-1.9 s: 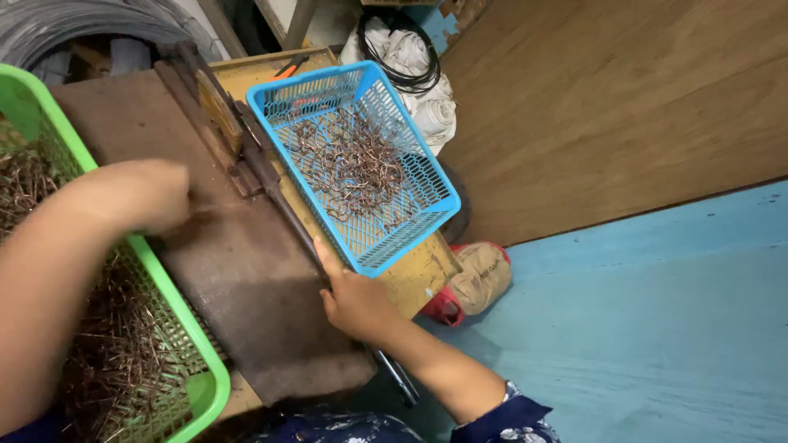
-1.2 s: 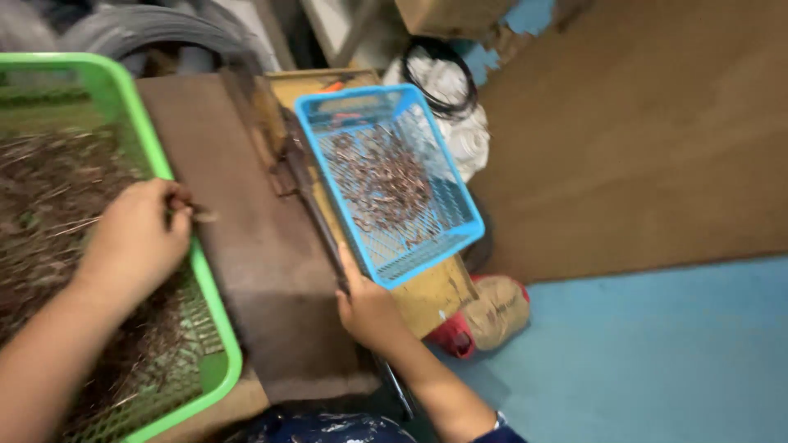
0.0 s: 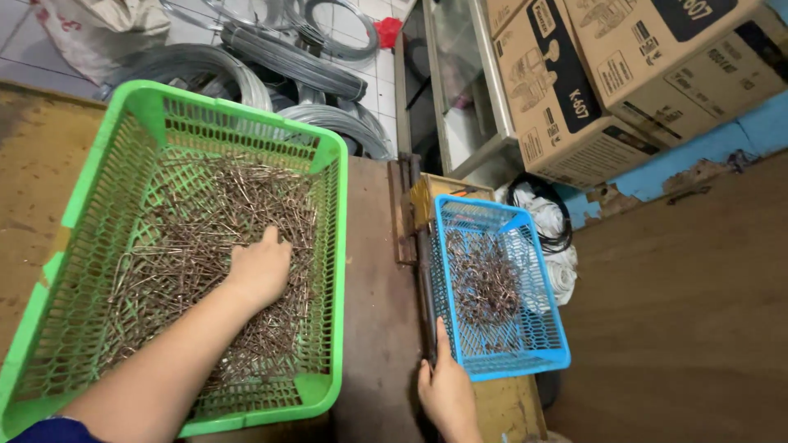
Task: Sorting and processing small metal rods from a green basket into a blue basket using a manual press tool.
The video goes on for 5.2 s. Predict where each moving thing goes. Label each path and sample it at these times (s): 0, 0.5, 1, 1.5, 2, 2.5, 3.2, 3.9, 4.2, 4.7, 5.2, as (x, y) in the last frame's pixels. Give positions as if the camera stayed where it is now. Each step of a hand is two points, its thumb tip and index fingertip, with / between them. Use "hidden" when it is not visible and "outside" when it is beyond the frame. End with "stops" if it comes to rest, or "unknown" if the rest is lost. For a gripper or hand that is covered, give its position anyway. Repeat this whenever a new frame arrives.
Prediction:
long metal press lever: (428, 308) (426, 309) (426, 309) (428, 310) (427, 310) (428, 310) (427, 310) (432, 310) (432, 313) (465, 303) (457, 310)
small copper-colored rod: hidden hidden hidden hidden hidden hidden (307, 260) (348, 260) (370, 240) (379, 220) (400, 232)
left hand: (274, 270)/(277, 261) (302, 299)/(280, 280) (285, 306)/(280, 281) (288, 262)/(290, 256) (290, 291)/(304, 235) (302, 267)/(296, 261) (293, 227)/(309, 244) (337, 268)/(341, 251) (366, 247)/(374, 239) (378, 223)/(375, 223) (393, 224)/(390, 223)
right hand: (427, 368)/(444, 321) (426, 367)/(443, 320) (426, 367)/(443, 320) (426, 368)/(443, 321) (426, 369)/(442, 322) (426, 368)/(444, 323) (429, 369)/(445, 325) (427, 366)/(448, 320) (425, 373)/(442, 322) (465, 372)/(471, 314) (457, 379)/(467, 323)

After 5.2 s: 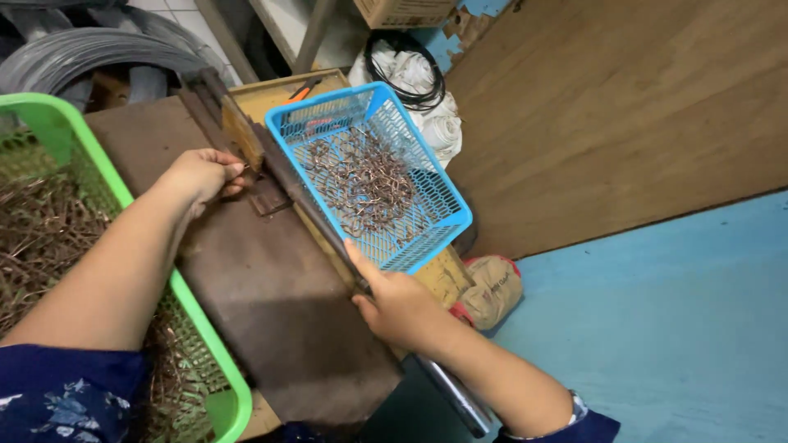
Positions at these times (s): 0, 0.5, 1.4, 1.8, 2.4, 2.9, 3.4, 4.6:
long metal press lever: (332, 239) (328, 243) (333, 248) (332, 256) (327, 251) (324, 253) (330, 256) (344, 227)
small copper-colored rod: (251, 171) (263, 162) (267, 155) (267, 155) (267, 155) (267, 155) hidden (268, 175)
left hand: (238, 166)/(236, 165) (241, 156)/(241, 158) (377, 224)/(369, 187) (376, 228)/(361, 190) (369, 231)/(362, 191) (367, 232)/(363, 192) (363, 230)/(359, 190) (254, 177)/(256, 182)
right hand: (361, 307)/(349, 247) (355, 311)/(347, 258) (350, 304)/(350, 258) (346, 314)/(344, 261) (344, 305)/(344, 259) (343, 304)/(345, 260) (344, 302)/(348, 260) (374, 289)/(356, 228)

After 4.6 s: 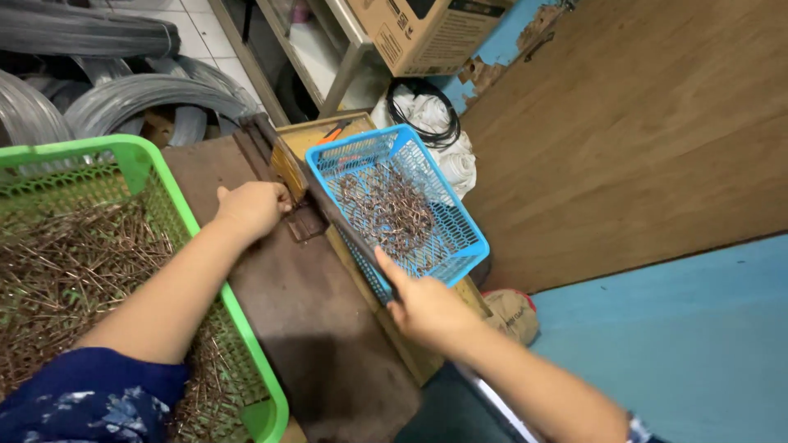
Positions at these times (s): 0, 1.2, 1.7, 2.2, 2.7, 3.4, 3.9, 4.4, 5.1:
long metal press lever: (367, 252) (347, 270) (348, 272) (351, 268) stops
small copper-colored rod: (297, 204) (317, 178) hidden hidden hidden hidden hidden hidden hidden
left hand: (284, 206)/(285, 210) (295, 181)/(312, 167) (302, 273)/(306, 246) (295, 296)/(298, 284) (155, 300)/(152, 283) (181, 317)/(132, 275) (149, 322)/(157, 320) (170, 301)/(164, 297) (158, 310)/(131, 279)
right hand: (393, 310)/(378, 254) (365, 321)/(364, 273) (368, 320)/(365, 274) (372, 318)/(368, 270) (366, 308)/(360, 260) (369, 311)/(366, 266) stops

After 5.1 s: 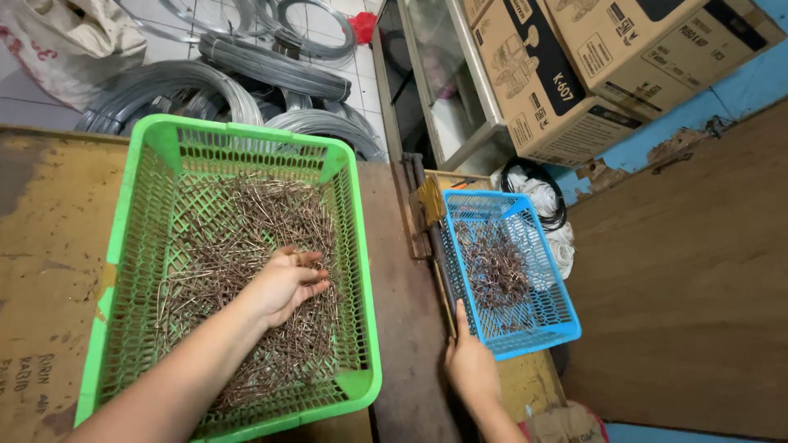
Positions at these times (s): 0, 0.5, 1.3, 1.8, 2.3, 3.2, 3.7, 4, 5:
long metal press lever: (448, 293) (447, 293) (451, 293) (446, 290) (463, 289) (486, 279) (488, 277) (483, 282) (460, 298)
small copper-colored rod: (316, 266) (318, 267) (326, 268) (322, 272) (378, 240) (401, 222) (404, 219) (410, 222) (417, 222)
left hand: (313, 272)/(296, 245) (318, 262)/(321, 250) (315, 267)/(323, 262) (312, 268)/(318, 261) (371, 233)/(372, 237) (392, 219)/(389, 215) (392, 219)/(395, 217) (399, 219)/(398, 217) (398, 220)/(395, 223)
right hand: (454, 344)/(466, 303) (452, 344)/(464, 303) (455, 343)/(467, 302) (451, 340)/(465, 298) (475, 341)/(476, 288) (497, 334)/(494, 281) (505, 334)/(498, 278) (499, 338)/(494, 282) (466, 352)/(473, 302)

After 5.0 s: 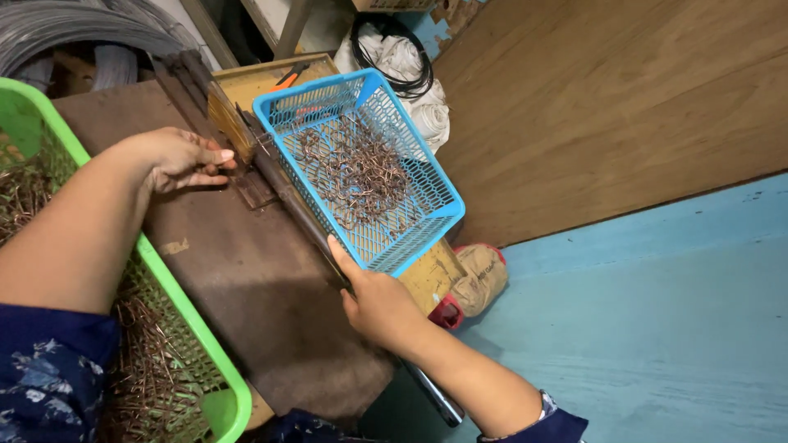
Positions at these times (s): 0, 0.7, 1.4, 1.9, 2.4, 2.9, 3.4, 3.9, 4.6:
long metal press lever: (320, 240) (325, 245) (319, 248) (320, 249) (318, 250) (320, 246) (318, 249) (314, 242) (343, 195)
small copper-colored rod: (249, 153) (252, 156) (252, 156) (252, 156) (252, 156) (252, 156) (252, 156) (252, 156) (231, 171)
left hand: (225, 156)/(224, 161) (377, 209)/(365, 168) (373, 224)/(362, 184) (375, 229)/(365, 190) (374, 226)/(362, 190) (373, 225)/(364, 186) (371, 224)/(361, 189) (208, 161)/(184, 148) (208, 169)/(215, 173)
right hand: (347, 296)/(337, 238) (347, 292)/(340, 253) (344, 301)/(339, 261) (338, 297)/(337, 266) (335, 293)/(339, 262) (334, 293)/(337, 266) (335, 292)/(338, 259) (339, 294)/(332, 243) (385, 251)/(353, 184)

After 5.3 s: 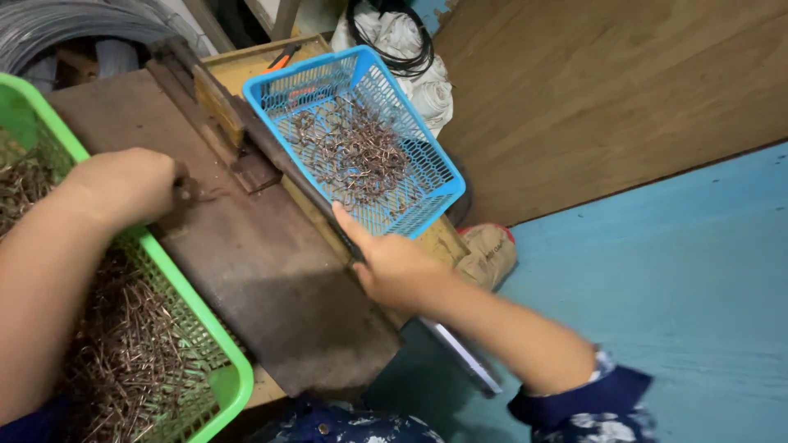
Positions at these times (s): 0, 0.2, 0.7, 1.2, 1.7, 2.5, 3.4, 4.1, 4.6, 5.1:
long metal press lever: (324, 207) (316, 225) (306, 232) (316, 230) (305, 222) stops
left hand: (174, 201)/(168, 201) (138, 198)/(126, 199) (224, 237)/(235, 204) (168, 286)/(163, 256) (105, 290)/(38, 253) (73, 311)/(77, 301) (27, 336)/(45, 331) (91, 330)/(43, 257) (51, 327)/(52, 306) (29, 335)/(41, 325)
right hand: (363, 270)/(342, 204) (346, 283)/(336, 227) (338, 281)/(326, 232) (345, 281)/(334, 228) (341, 274)/(327, 225) stops

